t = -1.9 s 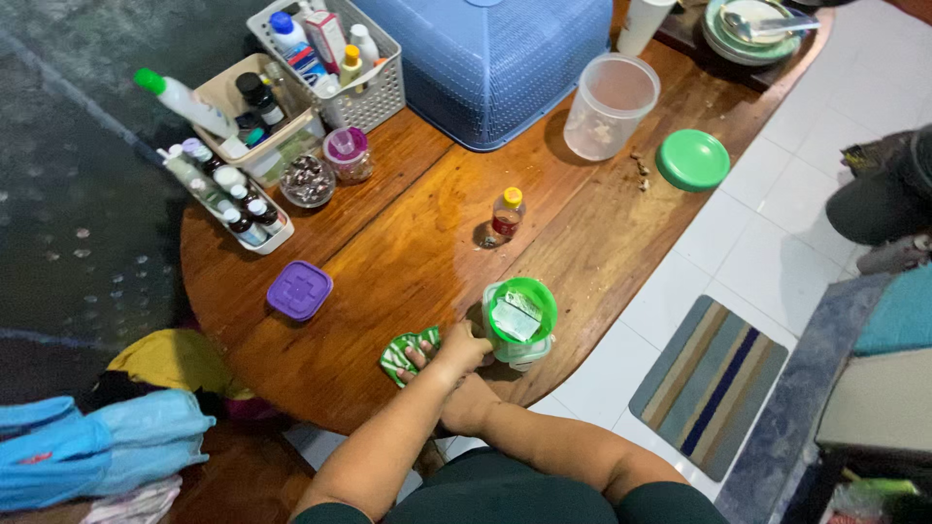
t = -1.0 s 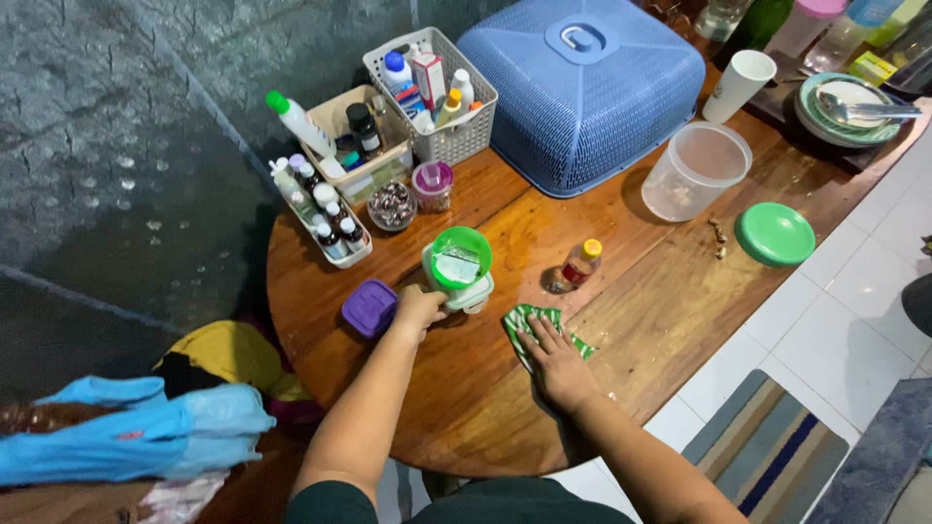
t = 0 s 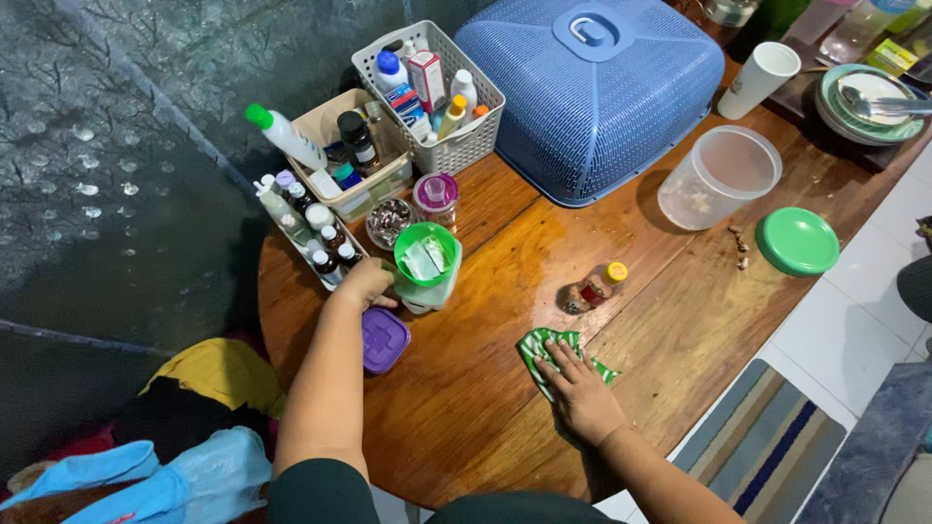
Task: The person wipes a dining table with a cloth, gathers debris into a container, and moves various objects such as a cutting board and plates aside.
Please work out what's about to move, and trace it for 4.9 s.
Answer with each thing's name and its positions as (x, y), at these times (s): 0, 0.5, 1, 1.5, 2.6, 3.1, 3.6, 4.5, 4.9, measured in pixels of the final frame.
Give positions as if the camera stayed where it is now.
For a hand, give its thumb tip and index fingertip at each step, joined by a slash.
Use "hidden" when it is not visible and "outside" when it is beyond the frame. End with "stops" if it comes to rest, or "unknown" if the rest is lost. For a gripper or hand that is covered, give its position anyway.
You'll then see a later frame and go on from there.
green and white striped cloth: (558, 358) (536, 349) (590, 312) (518, 351) (663, 311) (588, 387) (690, 288) (618, 310) (681, 238)
green tub stacked on a translucent box: (427, 263) (420, 254) (417, 239) stops
small bottle with yellow cap: (596, 287) (596, 287) (596, 287) (627, 268) (569, 299) (574, 300) (597, 303) (593, 296) (610, 261)
left hand: (396, 278)/(402, 272) (448, 297)/(396, 267) (484, 309)/(461, 282) (628, 272)/(636, 258) (572, 296)/(566, 272) (576, 295)/(572, 272) (602, 304)/(600, 279) (609, 300)/(602, 277) (620, 256)/(613, 234)
right hand: (551, 391)/(536, 357) (520, 390)/(510, 355) (593, 350)/(577, 319) (498, 380)/(488, 352) (646, 336)/(634, 302) (588, 419)/(566, 388) (679, 322)/(665, 293) (611, 345)/(595, 316) (688, 270)/(679, 243)

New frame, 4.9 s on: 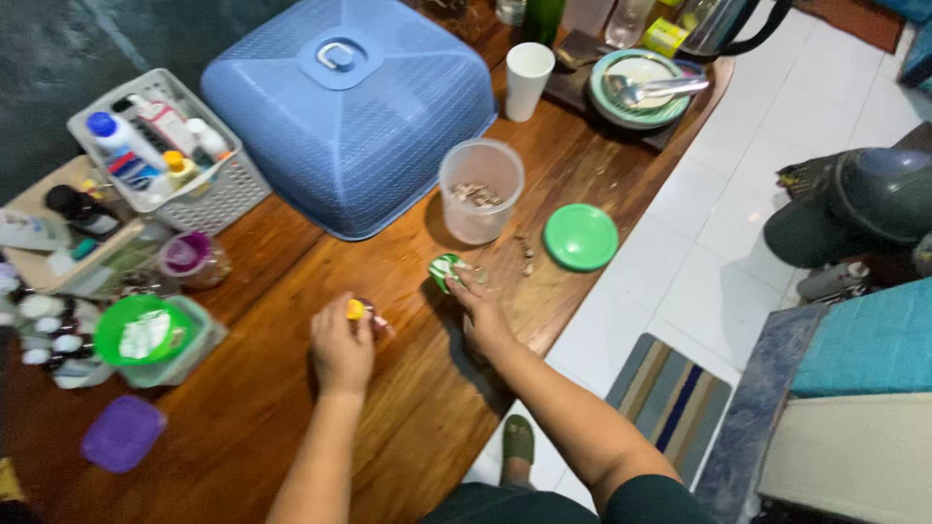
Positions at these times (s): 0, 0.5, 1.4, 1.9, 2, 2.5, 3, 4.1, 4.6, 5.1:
green and white striped cloth: (450, 272) (552, 250) (618, 150) (592, 186) (598, 166) (552, 187) (517, 139) (540, 207) (593, 164) (572, 210)
round green plastic lid: (581, 236) (581, 236) (584, 219) (560, 241) (548, 251) (440, 342) (452, 314) (415, 264) (442, 338) (425, 352)
left hand: (366, 314)/(351, 294) (454, 283)/(422, 245) (614, 247)/(589, 184) (601, 264)/(557, 201) (589, 273)/(540, 212) (482, 346)/(420, 311) (494, 321)/(437, 285) (456, 267)/(396, 236) (483, 355)/(432, 301) (514, 246)/(452, 201)
right hand: (466, 302)/(446, 278) (565, 232)/(550, 211) (621, 172)/(608, 152) (602, 175)/(594, 158) (603, 172)/(594, 149) (567, 174)/(553, 162) (519, 157)/(509, 131) (560, 218)/(545, 210) (605, 172)/(595, 156) (587, 205)/(569, 183)

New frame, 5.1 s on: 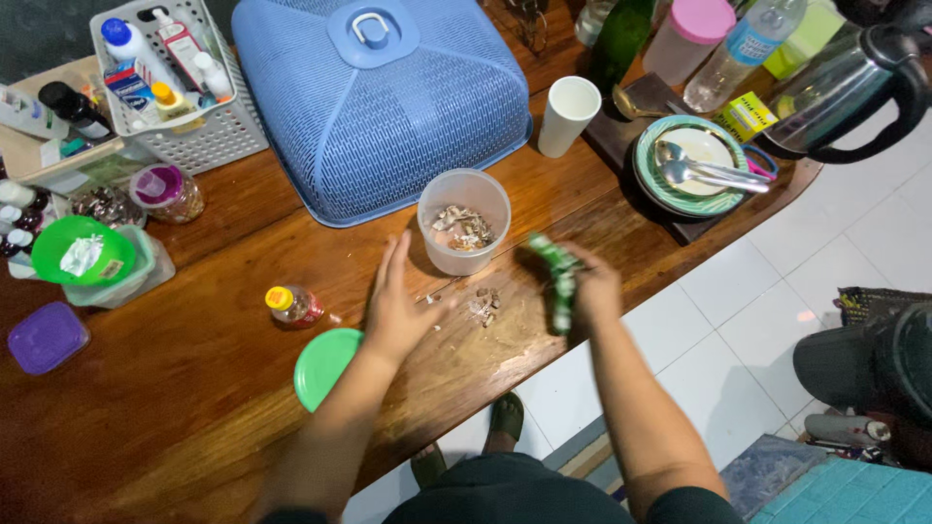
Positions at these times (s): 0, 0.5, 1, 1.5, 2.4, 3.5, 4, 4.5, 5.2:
green and white striped cloth: (555, 277) (589, 263) (553, 285) (527, 264) (486, 298) (429, 224) (420, 293) (388, 290) (475, 259)
clear round container with food scraps: (463, 221) (454, 215) (446, 347) (531, 485) (511, 437) (351, 443) (335, 439) (316, 443) (445, 497)
left hand: (455, 304)/(405, 234) (451, 262)/(425, 238) (419, 402)/(398, 367) (499, 522)/(497, 484) (490, 474)/(478, 450) (324, 504)/(297, 473) (311, 502)/(282, 476) (296, 509)/(260, 482) outside/(396, 511)
right hand: (572, 278)/(563, 248) (582, 296)/(589, 262) (581, 290)/(573, 265) (531, 286)/(518, 256) (508, 298)/(491, 282) (428, 241)/(417, 213) (441, 301)/(417, 304) (400, 302)/(378, 303) (486, 263)/(470, 244)

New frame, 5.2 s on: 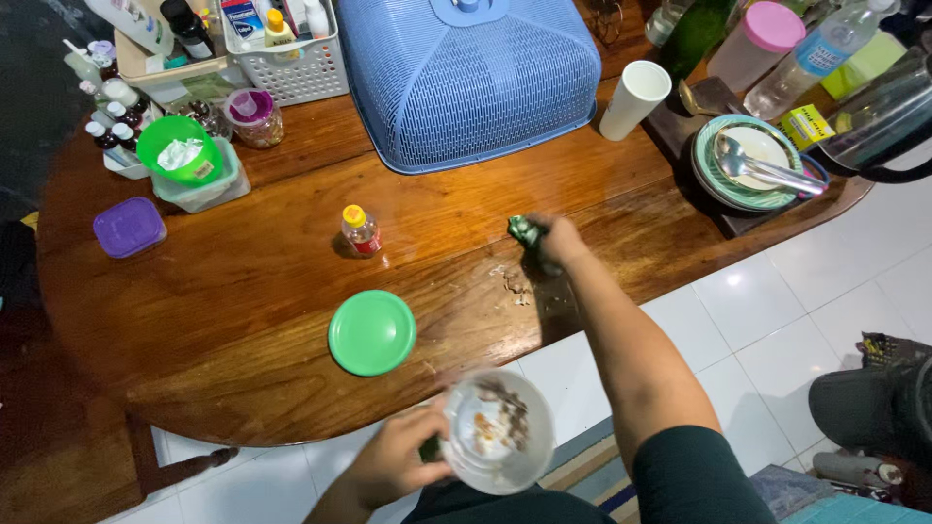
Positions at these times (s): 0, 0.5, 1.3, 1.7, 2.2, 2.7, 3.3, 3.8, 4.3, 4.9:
green and white striped cloth: (527, 236) (495, 257) (484, 306) (485, 305) (488, 312) (507, 371) (600, 304) (524, 292) (516, 392) (510, 384)
clear round container with food scraps: (495, 431) (511, 410) (516, 407) (528, 402) (525, 411) (522, 410) (526, 409) stops
left hand: (452, 471)/(446, 436) (487, 444)/(477, 420) (490, 436)/(480, 411) (502, 434)/(490, 410) (496, 437)/(490, 414) (504, 430)/(492, 407) stops
right hand: (537, 241)/(525, 220) (506, 275)/(482, 258) (498, 334)/(471, 315) (500, 336)/(473, 315) (505, 343)/(475, 321) (523, 392)/(500, 368) (618, 305)/(612, 284) (533, 312)/(525, 287) (541, 403)/(517, 379) (544, 405)/(517, 381)

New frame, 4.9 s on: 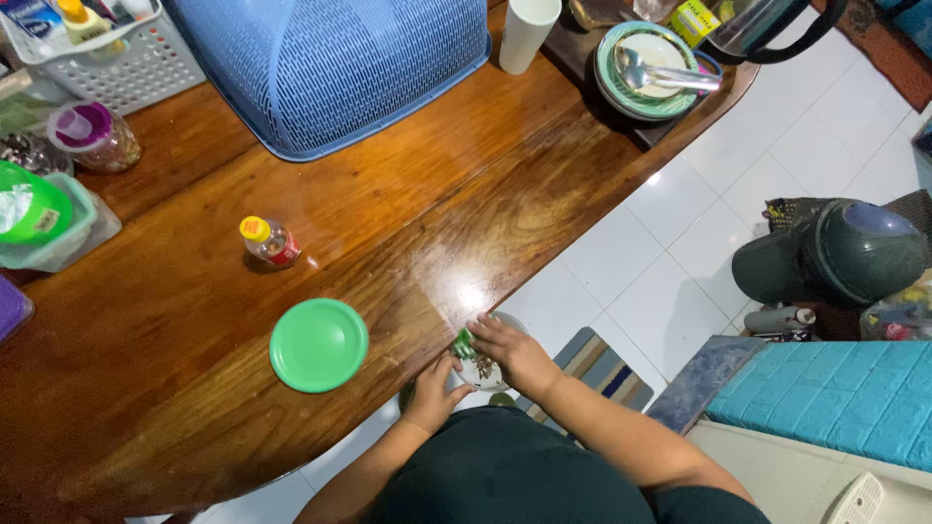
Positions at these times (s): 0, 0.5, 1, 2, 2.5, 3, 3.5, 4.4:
green and white striped cloth: (466, 345) (492, 342) (500, 347) (557, 213) (458, 206) (440, 179) (444, 182) (457, 180)
clear round container with food scraps: (488, 357) (487, 354) (487, 353) (452, 266) (440, 216) (447, 237) stops
left hand: (472, 390)/(458, 371) (471, 390)/(457, 371) (467, 389)/(456, 367) (428, 312)/(413, 281) (426, 266)/(407, 239) (416, 180)/(418, 166) (413, 178)/(416, 165) (419, 185)/(433, 179)
right hand: (504, 354)/(472, 340) (514, 360)/(487, 338) (520, 349)/(501, 331) (583, 211)/(579, 193) (485, 207)/(487, 197) (476, 181)/(463, 161) (485, 174)/(480, 159) (494, 142)/(487, 108)

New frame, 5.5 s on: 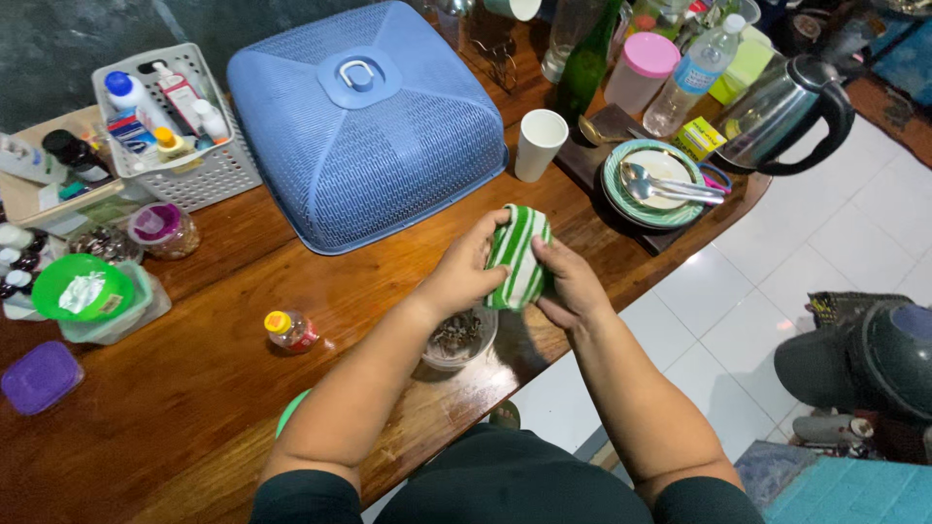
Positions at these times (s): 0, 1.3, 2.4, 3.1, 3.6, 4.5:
green and white striped cloth: (517, 258) (568, 286) (533, 313) (354, 503) (558, 277) (539, 228)
round green plastic lid: (296, 415) (296, 415) (312, 443) (337, 426) (405, 352) (431, 336)
clear round container with food scraps: (459, 333) (444, 228) (435, 234) (435, 234) (435, 234) (446, 224)
left hand: (508, 266)/(513, 215) (448, 268)/(421, 227) (361, 468)/(318, 388) (381, 451)/(339, 367) (435, 387)/(402, 313) (492, 230)/(427, 174)
right hand: (535, 241)/(517, 227) (535, 297)/(543, 263) (506, 329)/(515, 295) (356, 518)/(342, 491) (540, 295)/(543, 260) (537, 250)/(525, 245)

